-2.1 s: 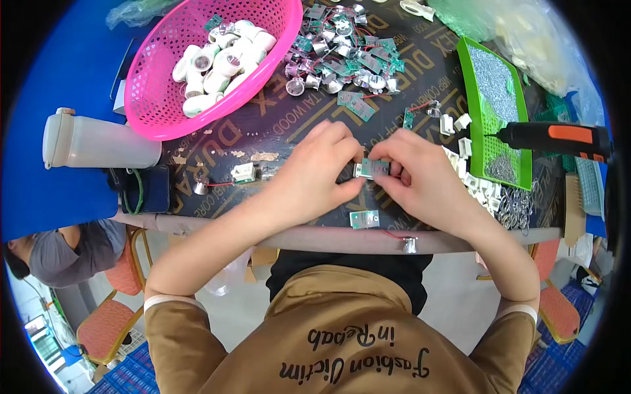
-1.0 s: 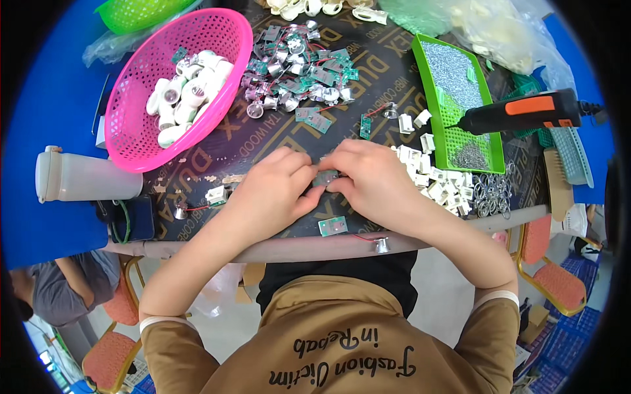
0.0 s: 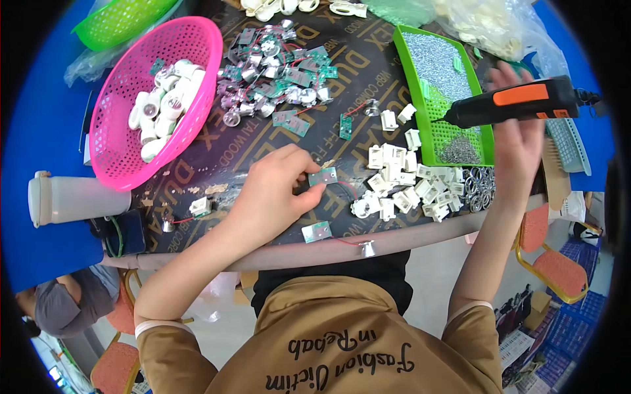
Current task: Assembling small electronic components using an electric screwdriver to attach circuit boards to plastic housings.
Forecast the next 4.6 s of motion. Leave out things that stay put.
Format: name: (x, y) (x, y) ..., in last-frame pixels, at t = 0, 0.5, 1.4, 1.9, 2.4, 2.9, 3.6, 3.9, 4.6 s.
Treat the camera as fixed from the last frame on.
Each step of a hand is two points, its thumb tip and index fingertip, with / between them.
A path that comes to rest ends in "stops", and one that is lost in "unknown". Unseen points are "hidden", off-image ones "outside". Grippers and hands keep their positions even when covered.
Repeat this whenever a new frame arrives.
green circuit board with white housing and wired LED reflector: (322, 177) (332, 177) (332, 179) (332, 178) (333, 178) (337, 176) stops
black and orange electric screwdriver: (513, 103) (535, 80) (504, 61) (502, 58) (500, 60) (472, 97) (384, 106) (391, 100) (391, 97)
left hand: (320, 189)/(311, 176) (326, 188)/(320, 172) (327, 191)/(323, 174) (327, 190)/(323, 175) (328, 191)/(324, 175) (331, 185)/(327, 169) stops
right hand: (509, 111)/(522, 79) (512, 74)/(515, 49) (483, 43)/(479, 40) (480, 41)/(475, 39) (479, 43)/(475, 43) (595, 137)/(457, 24) (524, 149)/(324, 50) (493, 145)/(339, 54) (475, 138)/(342, 81)

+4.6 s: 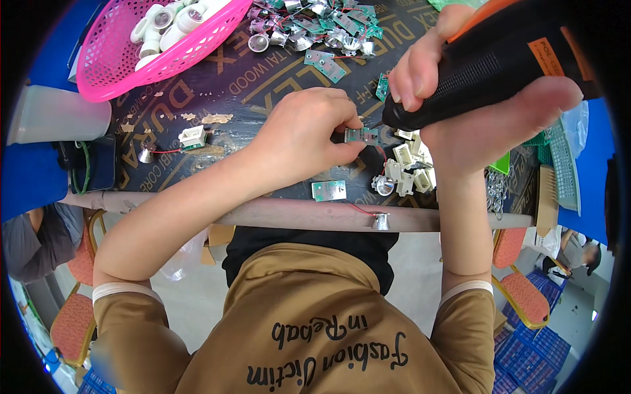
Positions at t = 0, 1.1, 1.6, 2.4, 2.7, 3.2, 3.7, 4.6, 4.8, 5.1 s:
green circuit board with white housing and wired LED reflector: (361, 137) hidden (354, 137) (364, 138) (362, 137) hidden hidden (361, 130) (366, 135) (376, 138)
black and orange electric screwdriver: (489, 64) (554, 94) (556, 97) (511, 90) (438, 78) (450, 80) (450, 80) (516, 111) (595, 156) (575, 155)
right hand: (573, 131)/(427, 31) (577, 107)/(533, 63) (577, 109)/(535, 66) (600, 211)/(493, 24) (594, 219)/(456, 5) (586, 217)/(447, 25) (588, 213)/(444, 26) (576, 187)/(438, 51) (608, 217)/(563, 59) (600, 183)/(573, 121)

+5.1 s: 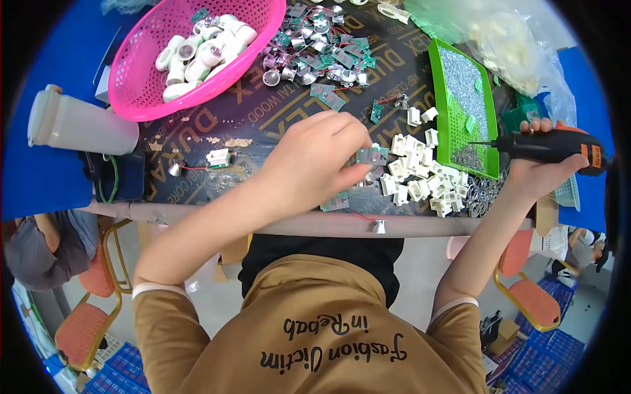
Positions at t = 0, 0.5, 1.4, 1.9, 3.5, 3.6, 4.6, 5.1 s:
green circuit board with white housing and wired LED reflector: (372, 156) (347, 155) (193, 160) stops
green circuit board with white housing and wired LED reflector: (335, 203) (333, 200) (331, 196) (351, 171) (349, 173) (346, 173) (345, 175) (340, 176)
black and orange electric screwdriver: (552, 148) (544, 161) (538, 160) (535, 129) (519, 126) stops
left hand: (360, 166)/(362, 145) (328, 168)/(338, 133) (324, 209)/(328, 186) (342, 184)/(343, 165) (336, 181)/(336, 165) (335, 182)/(336, 166) unknown
right hand: (586, 170)/(555, 118) (584, 188)/(554, 130) (553, 148)/(554, 130) (565, 127)/(557, 104) (437, 172)/(448, 170) (402, 181)/(404, 172) (363, 190)/(348, 172) (361, 187)/(347, 172)

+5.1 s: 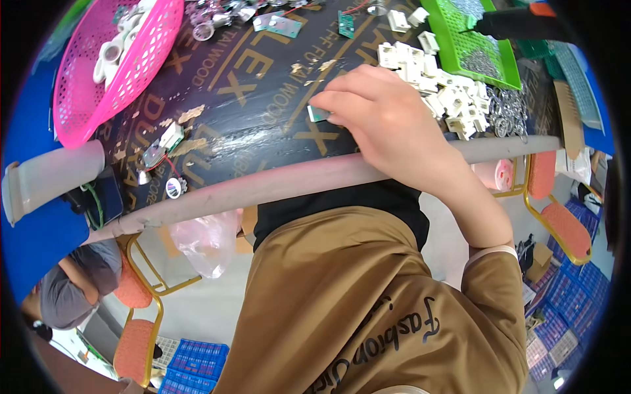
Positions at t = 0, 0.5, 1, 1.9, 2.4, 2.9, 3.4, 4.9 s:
green circuit board with white housing and wired LED reflector: (319, 112) (317, 110) (320, 108) (329, 107) (332, 107) stops
left hand: outside outside outside (318, 123)/(313, 97) (323, 122)/(323, 99) (327, 122)/(322, 97) (327, 122)/(325, 102) (328, 123)/(324, 103)
right hand: (352, 119)/(328, 105) (345, 112)/(325, 102) (340, 107)/(326, 94) (346, 110)/(333, 79) (350, 114)/(346, 70) (353, 114)/(341, 93) unknown

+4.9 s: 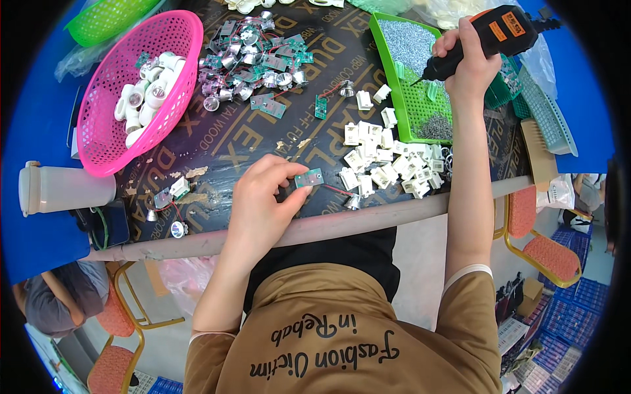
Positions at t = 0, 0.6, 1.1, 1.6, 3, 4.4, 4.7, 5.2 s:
black and orange electric screwdriver: (483, 41) (483, 43) (504, 64) (368, 144) (417, 157) (410, 130) (365, 117) (356, 110)
left hand: (304, 190)/(301, 173) (306, 189)/(303, 173) (309, 187)/(306, 170) (311, 184)/(308, 167) (316, 188)/(309, 159) (313, 190)/(306, 164) (309, 184)/(305, 168) (312, 184)/(307, 170)
right hand: (463, 25)/(461, 21) (467, 25)/(464, 25) (512, 40)/(498, 44) (425, 106)/(361, 63) (502, 132)/(436, 78) (565, 224)/(411, 51) (546, 207)/(330, 55) (531, 178)/(315, 58)

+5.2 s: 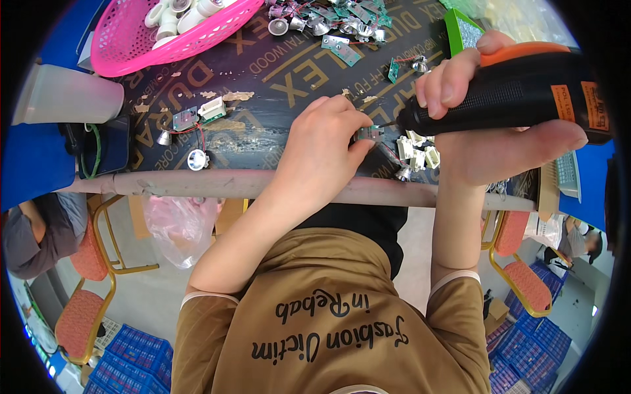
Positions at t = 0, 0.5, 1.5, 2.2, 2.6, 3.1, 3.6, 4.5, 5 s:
black and orange electric screwdriver: (507, 94) (505, 93) (500, 85) (564, 109) (553, 89) (548, 86) (558, 92) (505, 138) (498, 129)
right hand: (586, 197)/(472, 31) (582, 187)/(473, 34) (573, 173)/(463, 46) (602, 157)/(563, 75) (578, 106)/(545, 70) (572, 99)/(540, 66) (589, 111)/(551, 64) (582, 216)/(514, 74) (576, 211)/(497, 68)

